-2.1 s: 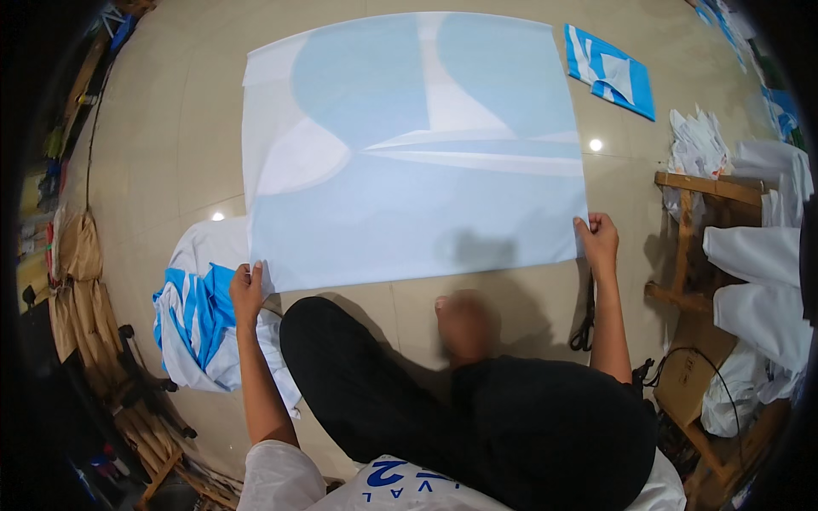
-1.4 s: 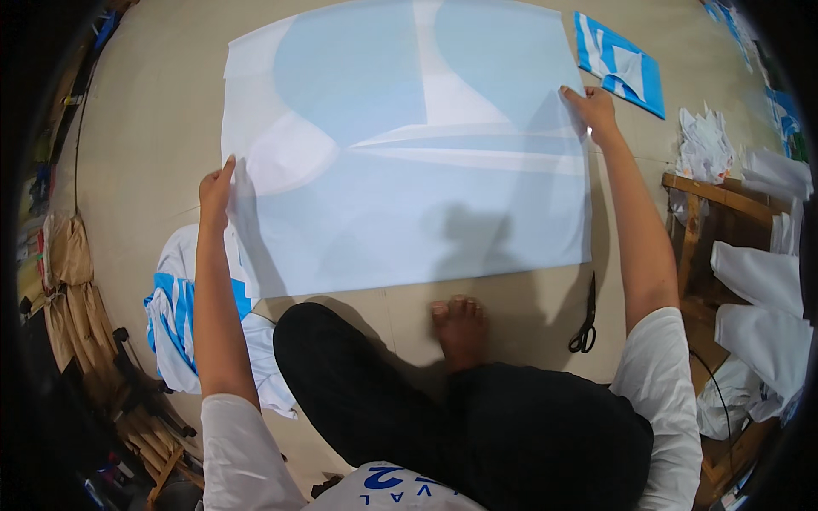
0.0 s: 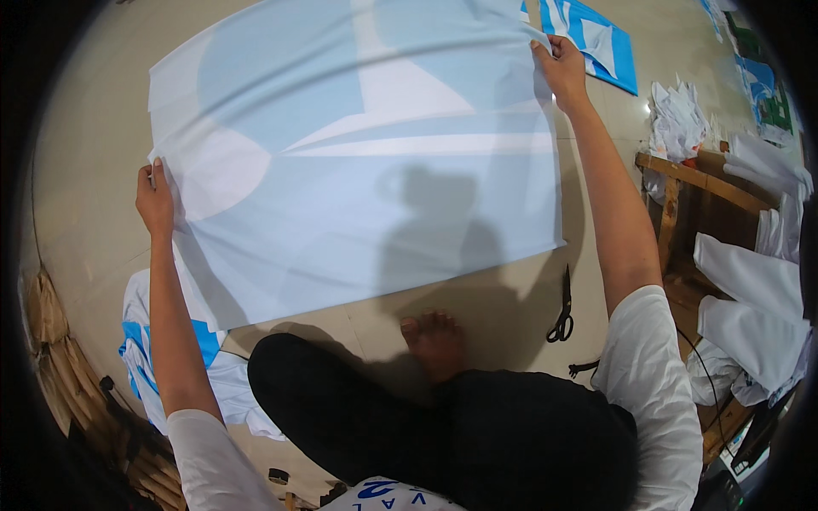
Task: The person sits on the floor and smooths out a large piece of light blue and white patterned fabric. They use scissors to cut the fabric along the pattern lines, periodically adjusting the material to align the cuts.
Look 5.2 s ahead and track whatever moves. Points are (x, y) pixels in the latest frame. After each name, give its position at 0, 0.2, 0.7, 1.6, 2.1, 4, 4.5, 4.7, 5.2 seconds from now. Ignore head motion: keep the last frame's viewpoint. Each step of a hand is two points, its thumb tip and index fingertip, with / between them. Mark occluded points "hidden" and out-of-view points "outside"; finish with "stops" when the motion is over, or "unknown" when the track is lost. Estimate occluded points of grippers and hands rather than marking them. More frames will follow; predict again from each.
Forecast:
large light blue and white patterned fabric: (354, 135) (346, 136) (346, 134) (336, 137) (335, 139) (309, 19) outside outside (320, 46)
left hand: (156, 162)/(153, 166) (153, 165)/(151, 173) (152, 166)/(148, 171) (168, 251)/(159, 248) (187, 266)/(172, 267) unknown
right hand: (533, 36)/(539, 38) (534, 28)/(540, 29) (520, 31)/(536, 31) (549, 136)/(565, 122) (551, 146)/(569, 131) unknown

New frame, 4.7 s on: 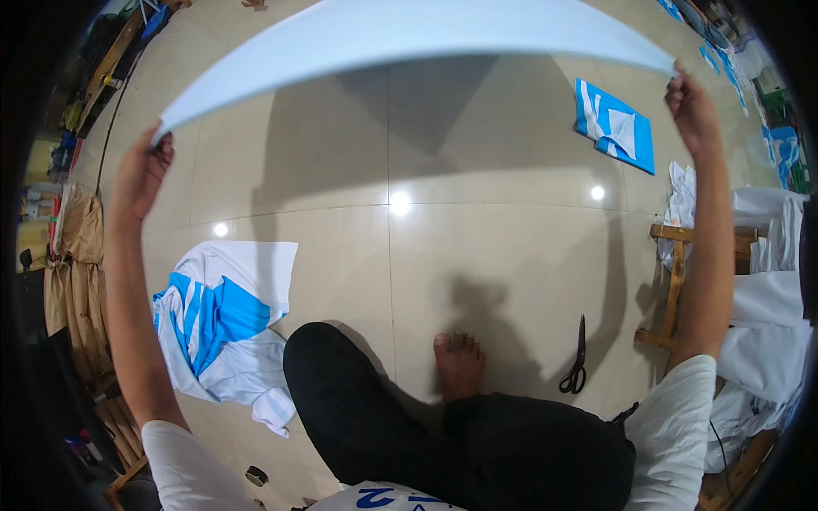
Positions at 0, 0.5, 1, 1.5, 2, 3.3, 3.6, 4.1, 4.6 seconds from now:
large light blue and white patterned fabric: (422, 26) (419, 109) (418, 170) (419, 188) stops
left hand: (155, 123)/(163, 127) (271, 228)/(272, 234) (290, 302)/(286, 309) (286, 268)/(274, 279) (277, 206)/(265, 215) (253, 189)/(248, 195) (257, 184)/(251, 190) (264, 221)/(252, 220) (282, 291)/(270, 289)
right hand: (679, 67)/(669, 60) (583, 187)/(582, 196) (592, 251)/(591, 257) (597, 254)/(605, 253) (570, 157)/(586, 157) (586, 126)/(590, 129) (583, 126)/(589, 130) (580, 161)/(601, 154) (597, 219)/(613, 211)

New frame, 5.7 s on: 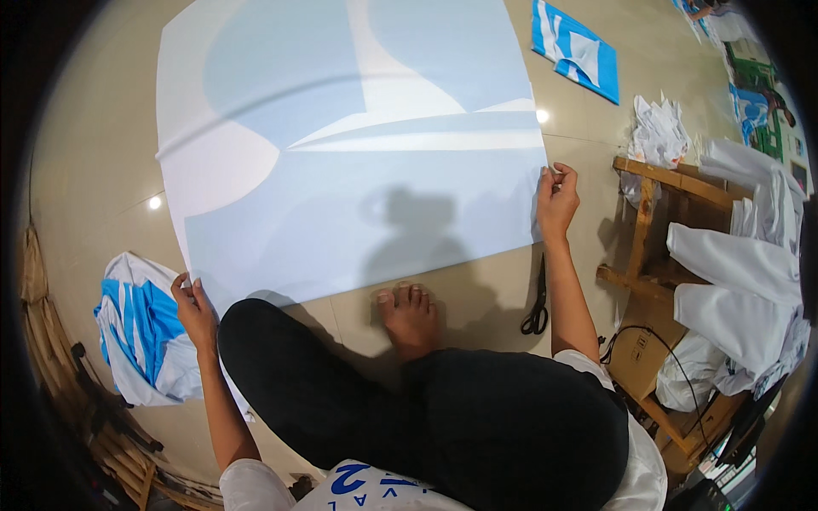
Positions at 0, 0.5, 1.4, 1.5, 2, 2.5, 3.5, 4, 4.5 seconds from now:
left hand: (194, 281)/(185, 274) (192, 279)/(182, 272) (192, 280)/(183, 272) (193, 281)/(183, 272) (177, 219)/(167, 227) (162, 190)/(165, 197) (164, 187)/(163, 195) (345, 165)/(337, 122) (389, 169)/(387, 124)
right hand: (546, 171)/(555, 167) (554, 177)/(562, 175) (541, 182)/(552, 180) (538, 173)/(552, 170) (519, 93)/(535, 89) (531, 71)/(534, 76) (527, 74)/(533, 78) (525, 117)/(545, 108) (525, 131)/(544, 125)

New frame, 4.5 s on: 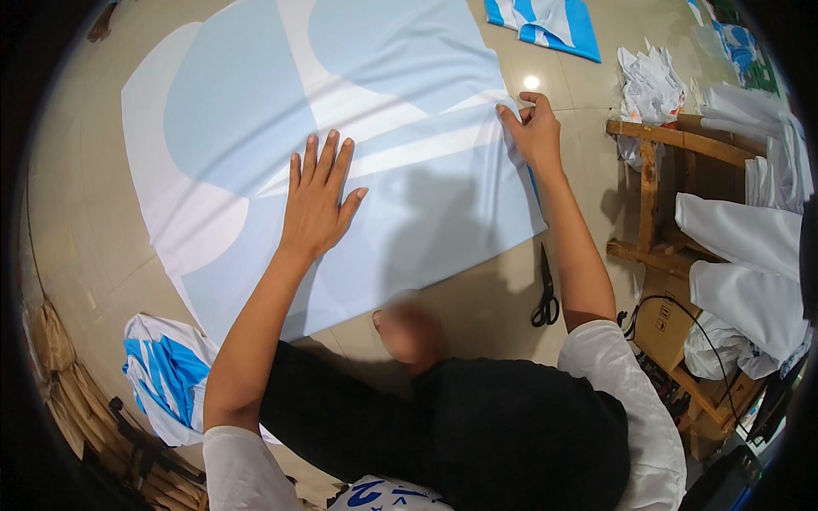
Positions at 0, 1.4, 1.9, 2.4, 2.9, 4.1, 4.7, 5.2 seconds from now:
right hand: (501, 112)/(522, 100) (503, 99)/(520, 92) (514, 149)/(539, 135) (521, 180)/(540, 166) (530, 193)/(545, 182) (501, 93)/(508, 95) (471, 112)/(485, 84) (467, 112)/(482, 80)

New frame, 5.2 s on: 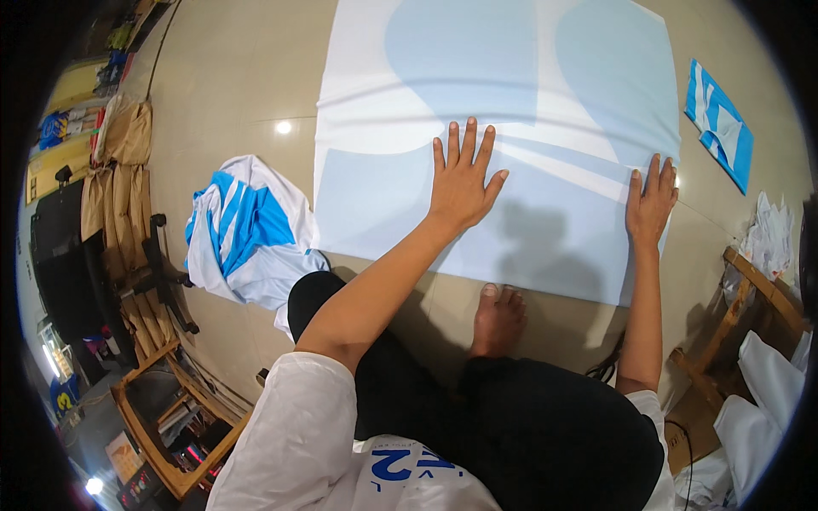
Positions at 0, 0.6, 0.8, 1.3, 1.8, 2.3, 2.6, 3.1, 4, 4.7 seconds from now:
large light blue and white patterned fabric: (504, 130) (500, 124) (502, 124) (504, 123) (505, 129) (501, 134) (502, 135) (504, 109) (504, 94) (505, 100)
left hand: (503, 173)/(488, 129) (381, 172)/(358, 141) (363, 173)/(336, 147) (394, 173)/(370, 140) (371, 119)/(344, 97) (384, 69)/(378, 42) (381, 46)/(368, 21) (381, 24)/(367, 1) (486, 138)/(487, 98) (331, 149)/(313, 150)
right hand: (636, 172)/(657, 154) (647, 168)/(666, 151) (650, 169)/(670, 153) (662, 199)/(682, 194) (671, 128)/(691, 127) (638, 81)/(654, 65) unknown

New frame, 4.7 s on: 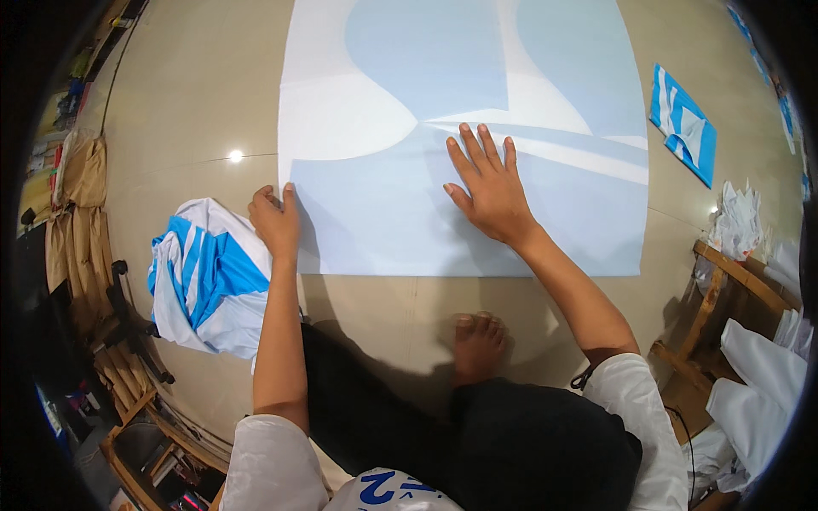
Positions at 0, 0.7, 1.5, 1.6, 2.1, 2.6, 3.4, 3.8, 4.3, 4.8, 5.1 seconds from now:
left hand: (290, 185)/(271, 187) (289, 183)/(283, 186) (285, 183)/(282, 189) (284, 184)/(279, 187) (284, 184)/(276, 176) (418, 138)/(417, 124) (427, 153)/(424, 136) (441, 179)/(431, 138) (458, 163)/(446, 123) (473, 172)/(464, 129) (386, 172)/(361, 139)

